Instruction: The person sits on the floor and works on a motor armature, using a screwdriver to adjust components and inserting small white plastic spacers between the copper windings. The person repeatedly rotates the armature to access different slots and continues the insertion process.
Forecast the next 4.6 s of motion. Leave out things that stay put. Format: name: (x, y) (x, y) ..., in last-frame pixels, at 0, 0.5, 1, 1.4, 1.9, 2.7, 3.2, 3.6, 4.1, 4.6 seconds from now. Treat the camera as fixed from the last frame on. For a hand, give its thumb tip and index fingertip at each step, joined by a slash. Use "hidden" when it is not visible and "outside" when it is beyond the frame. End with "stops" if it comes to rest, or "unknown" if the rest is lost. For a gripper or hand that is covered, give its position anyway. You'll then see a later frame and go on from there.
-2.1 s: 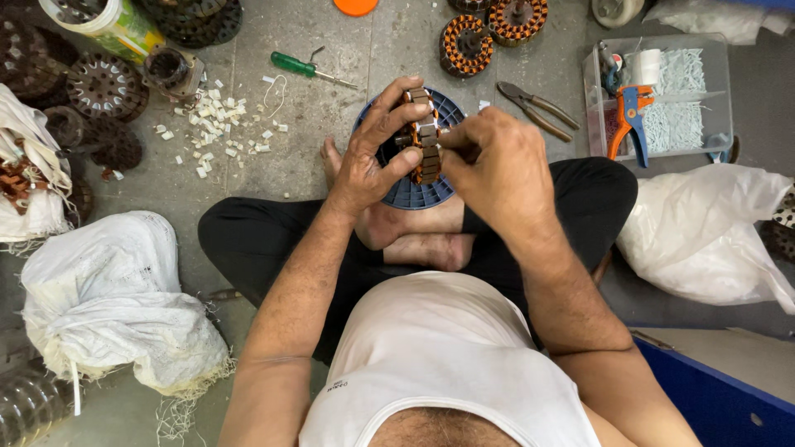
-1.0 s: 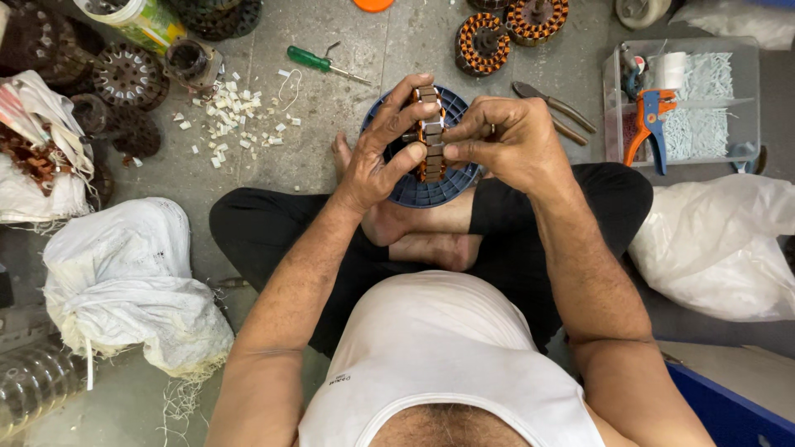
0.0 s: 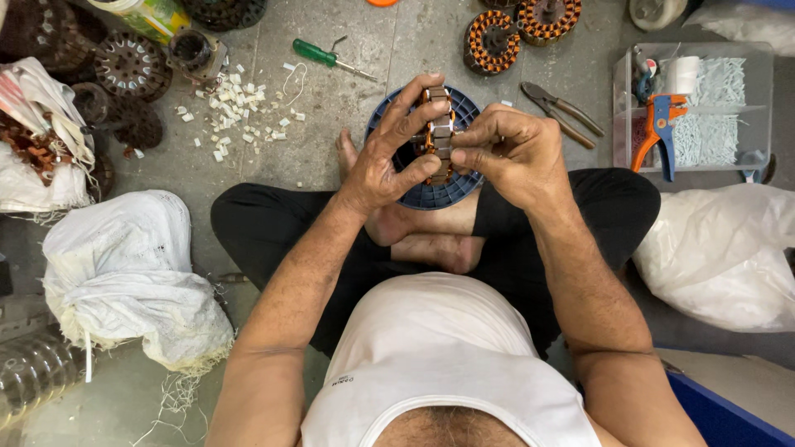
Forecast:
green-handled screwdriver: hidden hidden hidden hidden hidden (544, 134) (532, 132) (534, 128) (538, 222) (494, 238)
small white plastic spacer: (451, 147) (448, 149) (453, 149) (468, 146) (473, 147) (551, 139) (530, 157) stops
left hand: (439, 171)/(444, 111) (446, 185)/(442, 109) (445, 184)/(442, 109) (447, 187)/(442, 109) (446, 188)/(440, 111) (431, 168)/(439, 111) (424, 159)/(438, 110) (428, 157)/(438, 107) (451, 162)/(447, 108) (456, 166)/(448, 111)
right hand: (453, 156)/(458, 145) (460, 148)/(461, 137) (473, 140)/(474, 141) (469, 144)/(466, 144) (468, 142)/(463, 146) (539, 143)/(546, 142) (534, 140)/(546, 132) (535, 138)/(550, 123) (503, 200)/(532, 199) (469, 199)/(487, 204)

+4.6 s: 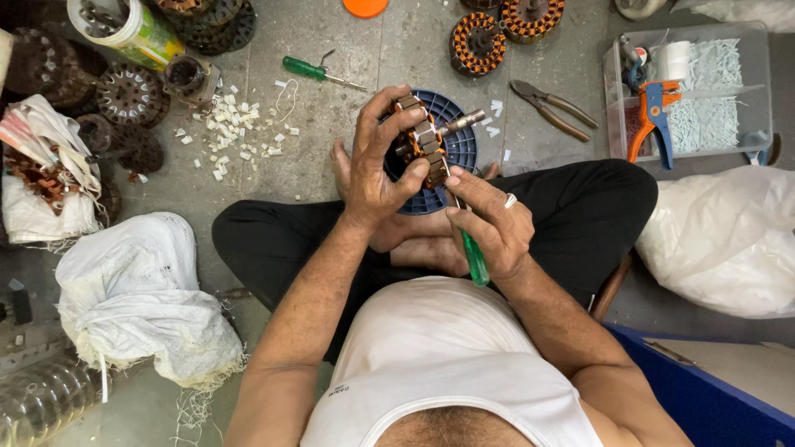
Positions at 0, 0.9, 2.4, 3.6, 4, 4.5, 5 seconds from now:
green-handled screwdriver: (467, 238) (455, 238) (520, 167) (523, 151) (522, 131) (556, 101) (536, 109)
right hand: (443, 200)/(458, 205) (432, 204)/(431, 202) (478, 162)/(515, 147) (472, 149)/(508, 136) (468, 140)/(505, 123) (536, 137)/(557, 97) (523, 145)/(528, 127)

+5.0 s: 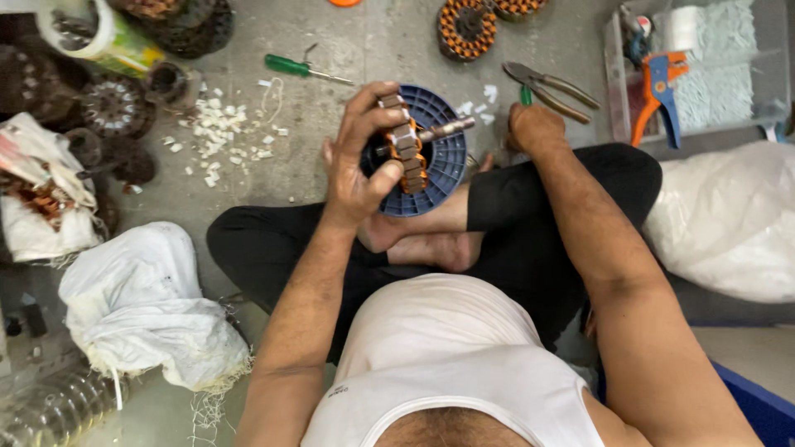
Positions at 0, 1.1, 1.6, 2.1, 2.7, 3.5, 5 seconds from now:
green-handled screwdriver: (525, 99) (494, 117) stops
small white plastic spacer: hidden (507, 121) (437, 153) (439, 154) (432, 148) stops
right hand: (517, 136)/(522, 117) (506, 125)/(506, 115) (441, 162)/(438, 138) (445, 162)/(446, 133) (438, 157)/(437, 146) stops

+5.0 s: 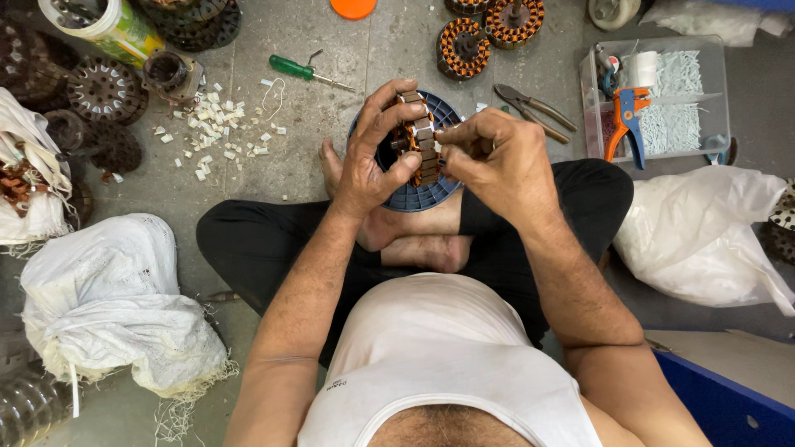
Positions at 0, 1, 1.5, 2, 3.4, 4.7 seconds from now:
left hand: (418, 163)/(420, 113) (420, 160)/(421, 111) (422, 160)/(422, 111) (421, 161)/(422, 113) (425, 178)/(422, 108) (447, 174)/(418, 102)
right hand: (448, 152)/(448, 138) (446, 152)/(447, 137) (446, 150)/(447, 131) (447, 143)/(443, 135) (445, 149)/(448, 136) (440, 136)/(440, 123)

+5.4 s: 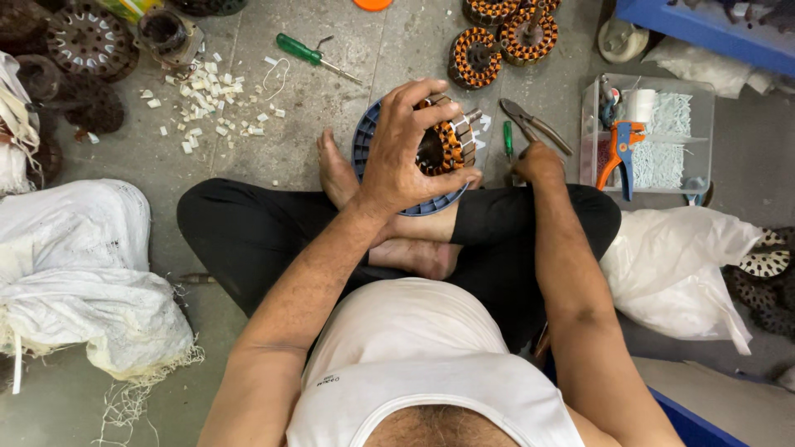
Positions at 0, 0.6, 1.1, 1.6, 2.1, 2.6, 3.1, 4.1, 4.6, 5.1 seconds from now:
copper-wound motor armature with shaft: (448, 137) (458, 139) (459, 147) (459, 147) (460, 147) (459, 148) (459, 147) (428, 135) (425, 130) (423, 126)
green-handled screwdriver: (508, 148) (528, 118) (557, 154) (550, 157) (551, 157) (548, 153) (549, 154) (491, 141) (490, 138) (525, 162)
left hand: (480, 178)/(455, 108) (476, 178)/(477, 123) (481, 194)/(480, 141) (481, 190)/(477, 143) (483, 190)/(479, 146) (484, 191)/(478, 143) (487, 191)/(481, 145) (436, 189)/(445, 105) (447, 179)/(434, 104) (453, 164)/(431, 98)
right hand: (511, 167)/(522, 158) (509, 140)/(526, 119) (523, 152)/(555, 139) (515, 155)/(548, 141) (518, 152)/(550, 140) (513, 152)/(547, 140) (515, 153)/(546, 140) (450, 140)/(457, 133) (450, 138)/(456, 127) (496, 154)/(502, 144)

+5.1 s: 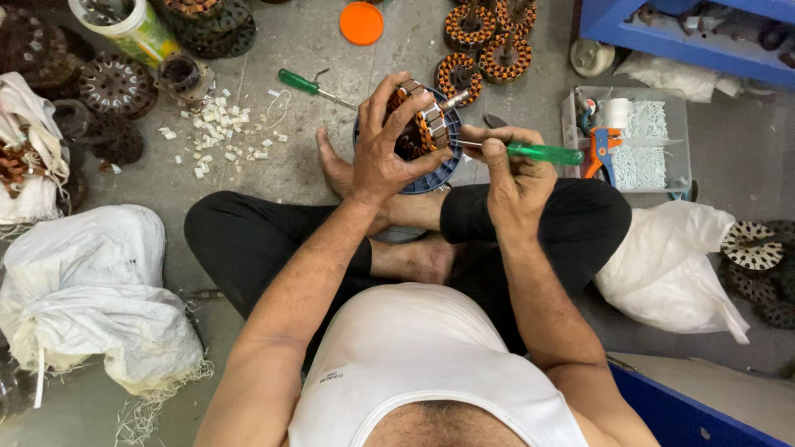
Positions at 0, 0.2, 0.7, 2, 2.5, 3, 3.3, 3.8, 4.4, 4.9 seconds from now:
copper-wound motor armature with shaft: (424, 123) (422, 120) (424, 114) (419, 110) (428, 122) (446, 144) stops
green-handled screwdriver: (517, 149) (506, 149) (498, 160) (522, 163) (491, 160) (492, 203) (521, 193) (534, 187) (510, 185) (455, 192)
round blue ribbed plastic spool: (409, 140) (409, 140) (409, 140) (409, 140) (419, 138) (433, 161) stops
left hand: (453, 157)/(429, 96) (455, 157)/(430, 94) (451, 151)/(434, 90) (454, 162)/(427, 90) (452, 165)/(432, 89) (455, 179)/(447, 107) (453, 187)/(448, 107) (438, 165)/(455, 111) (447, 190)/(453, 112) (451, 195)/(454, 114)
right hand: (490, 142)/(495, 133) (472, 141)/(497, 133) (462, 144)/(494, 142) (496, 152)/(505, 147) (468, 158)/(475, 151) (469, 194)/(476, 190) (493, 193)/(504, 182) (490, 175)/(517, 168) (474, 178)/(494, 165) (447, 179)/(445, 161)

